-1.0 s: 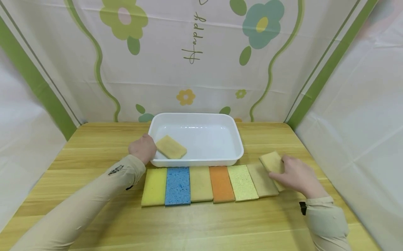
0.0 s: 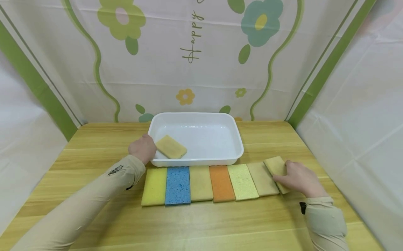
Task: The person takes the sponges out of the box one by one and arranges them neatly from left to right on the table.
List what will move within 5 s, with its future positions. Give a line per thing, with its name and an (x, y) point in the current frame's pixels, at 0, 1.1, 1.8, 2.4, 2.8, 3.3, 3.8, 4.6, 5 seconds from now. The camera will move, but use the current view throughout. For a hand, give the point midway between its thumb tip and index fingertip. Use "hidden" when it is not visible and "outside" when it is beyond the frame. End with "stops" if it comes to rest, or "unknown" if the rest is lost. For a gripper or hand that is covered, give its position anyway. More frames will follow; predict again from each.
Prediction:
right hand: (282, 174) (283, 180) (282, 176) (282, 177) (282, 177) (278, 164) (257, 159) (207, 154) (188, 149)

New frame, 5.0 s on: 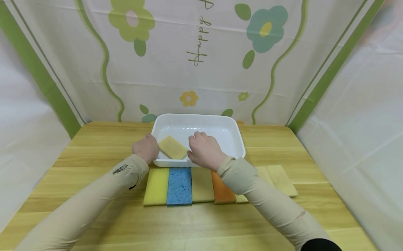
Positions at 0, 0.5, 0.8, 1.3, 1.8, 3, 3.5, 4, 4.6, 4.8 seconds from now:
right hand: (191, 150) (184, 151) (177, 153) (173, 152) (175, 150) (178, 153) (180, 154) stops

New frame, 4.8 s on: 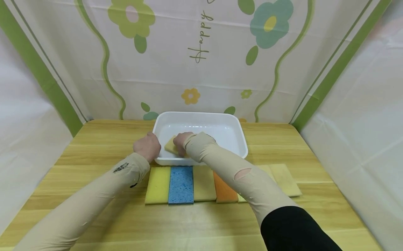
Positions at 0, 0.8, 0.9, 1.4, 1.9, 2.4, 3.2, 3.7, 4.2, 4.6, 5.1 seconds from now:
pale yellow sponge: (177, 146) (177, 147) (177, 147) (177, 146) (185, 146) (190, 140) (199, 138) (216, 143) (236, 153) (257, 159) (293, 163)
right hand: (183, 153) (184, 152) (183, 152) (184, 152) (187, 149) (190, 145) (203, 143) (222, 152) (242, 162) (262, 163) (296, 167)

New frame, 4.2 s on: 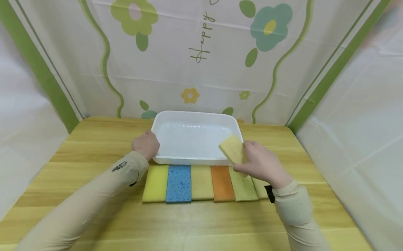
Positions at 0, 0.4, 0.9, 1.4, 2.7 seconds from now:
pale yellow sponge: (235, 152) (255, 159) (289, 164) (300, 169) (300, 176)
right hand: (241, 161) (260, 163) (292, 168) (303, 175) (303, 179)

